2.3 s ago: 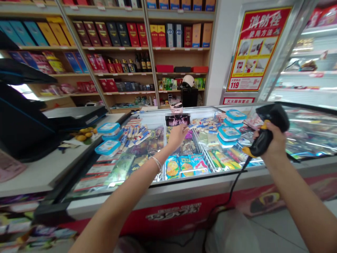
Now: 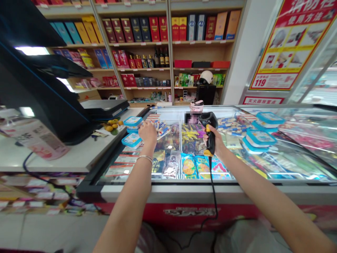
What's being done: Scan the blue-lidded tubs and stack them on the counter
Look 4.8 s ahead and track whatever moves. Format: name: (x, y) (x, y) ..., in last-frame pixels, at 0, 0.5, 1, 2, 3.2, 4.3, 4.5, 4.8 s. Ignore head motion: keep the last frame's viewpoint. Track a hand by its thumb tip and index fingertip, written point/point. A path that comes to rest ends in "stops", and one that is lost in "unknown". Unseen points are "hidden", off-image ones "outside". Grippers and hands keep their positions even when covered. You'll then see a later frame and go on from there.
black and yellow barcode scanner: (210, 131) (230, 123) (322, 147) (315, 133) (203, 136) (208, 132) stops
small blue-wrapped snack stick: hidden hidden hidden (205, 117) (174, 123) hidden hidden hidden
left hand: (149, 125)/(150, 124) (157, 121)/(156, 119) (213, 124)/(216, 123) (202, 121)/(203, 120) (173, 121)/(172, 121) (149, 128)/(150, 127) (148, 129)/(150, 128) (159, 124)/(155, 122)
right hand: (208, 125)/(206, 130) (230, 115)/(226, 119) (319, 139)/(325, 140) (309, 123)/(301, 122) (195, 131)/(201, 128) (206, 125)/(207, 131) stops

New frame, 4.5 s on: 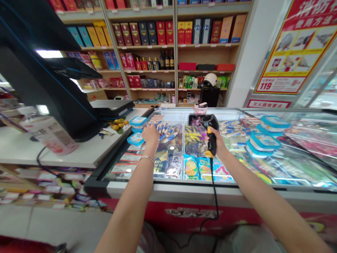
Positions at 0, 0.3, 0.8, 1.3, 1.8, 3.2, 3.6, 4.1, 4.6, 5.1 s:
black and yellow barcode scanner: (212, 134) (212, 134) (213, 133) (216, 131) (215, 131) (323, 145) (314, 154) (332, 150) (220, 130) (207, 137)
small blue-wrapped snack stick: hidden hidden hidden hidden hidden hidden (239, 138) (225, 124) (184, 124) (180, 122)
left hand: (152, 129)/(154, 128) (163, 125)/(159, 122) (175, 135)/(175, 128) (174, 133)/(174, 128) (174, 133)/(175, 128) (208, 129)/(207, 123) (237, 142)/(236, 138) (219, 129)/(219, 127) (182, 122)/(182, 122) (180, 121)/(179, 122)
right hand: (210, 126)/(211, 132) (209, 127)/(211, 131) (211, 125)/(210, 131) (214, 125)/(214, 130) (214, 124)/(213, 131) (321, 136)/(325, 139) (310, 148)/(311, 150) (330, 143)/(330, 144) (213, 123)/(218, 122) (199, 131)/(205, 127)

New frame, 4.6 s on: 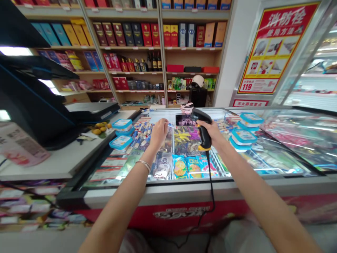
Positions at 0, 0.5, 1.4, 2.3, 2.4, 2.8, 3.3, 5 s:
black and yellow barcode scanner: (203, 129) (192, 137) (205, 129) (204, 128) (204, 128) (204, 128) (204, 128) (272, 151)
blue-lidded tub: (244, 136) (244, 136) (244, 136) (244, 136) (244, 136) (244, 136) (244, 136) (212, 125)
left hand: (167, 123)/(168, 123) (166, 122)/(165, 123) (164, 135)/(161, 129) (166, 135)/(162, 129) (166, 135)/(162, 129) (165, 133)/(166, 129) (164, 133)/(165, 129) (217, 129)/(211, 121)
right hand: (196, 122)/(201, 121) (184, 131)/(190, 127) (203, 121)/(203, 126) (203, 122)/(202, 126) (203, 122)/(202, 125) (203, 122)/(203, 126) (202, 122)/(202, 125) (268, 142)/(269, 137)

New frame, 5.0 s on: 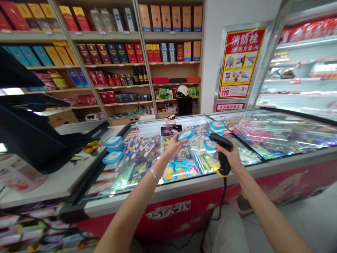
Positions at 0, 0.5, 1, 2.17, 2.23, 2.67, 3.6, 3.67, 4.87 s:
black and yellow barcode scanner: (222, 152) (185, 153) (178, 157) (185, 156) (187, 155) (225, 147) (229, 147) (229, 147) (174, 148)
blue-lidded tub: (185, 136) (171, 141) (158, 146) (137, 153) stops
right hand: (217, 146)/(223, 141) (184, 159)/(188, 147) (178, 162)/(181, 150) (181, 150)/(184, 151) (184, 148)/(186, 150) (223, 140)/(224, 142) (227, 141)/(228, 146) (228, 141)/(228, 145) (168, 143)/(175, 142)

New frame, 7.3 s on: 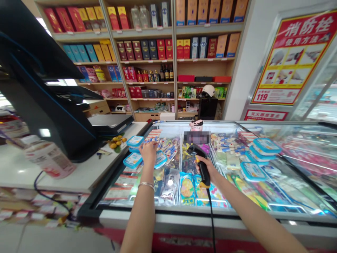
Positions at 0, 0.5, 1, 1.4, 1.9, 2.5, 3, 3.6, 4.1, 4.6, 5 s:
black and yellow barcode scanner: (202, 163) (284, 175) (299, 188) (270, 187) (238, 189) (217, 178) (186, 175) (199, 173) (269, 178) (276, 181) (242, 159)
blue-lidded tub: (254, 172) (254, 172) (254, 168) (217, 157) (197, 162) (154, 144) (132, 153) stops
left hand: (157, 144)/(157, 144) (216, 161)/(215, 154) (258, 181)/(250, 158) (216, 156)/(215, 152) (195, 163)/(200, 156) (158, 152)/(153, 140) (138, 156)/(125, 150) (145, 153)/(129, 144) (213, 149)/(213, 147) (219, 149)/(220, 148) (201, 146)/(203, 145)
right hand: (196, 156)/(197, 159) (279, 166)/(277, 166) (299, 179)/(294, 183) (265, 176)/(265, 173) (228, 183)/(234, 172) (213, 170)/(218, 166) (182, 167)/(187, 165) (195, 165)/(199, 164) (263, 168)/(263, 171) (270, 172)/(268, 176) (237, 152)/(237, 151)

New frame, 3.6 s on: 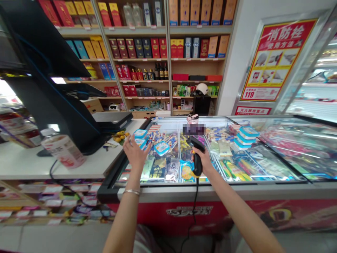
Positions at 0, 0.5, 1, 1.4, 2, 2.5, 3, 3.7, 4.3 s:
black and yellow barcode scanner: (197, 154) (249, 155) (254, 157) (230, 142) (203, 149) stops
small wrapped snack stick: hidden hidden hidden (199, 134) (179, 135) (180, 135) (181, 135) (159, 130) hidden
left hand: (150, 142)/(136, 134) (207, 138)/(207, 137) (212, 139)/(213, 138) (198, 136)/(198, 135) (181, 136)/(181, 135) (182, 135)/(181, 135) (181, 135)/(181, 135) (162, 134)/(163, 134) (160, 136)/(160, 136)
right hand: (193, 148)/(196, 147) (245, 147)/(246, 150) (250, 151)/(250, 154) (226, 136)/(226, 137) (198, 143)/(202, 142) (198, 143)/(203, 143) (199, 144)/(204, 143) (199, 143)/(199, 143) (199, 143)/(199, 143)

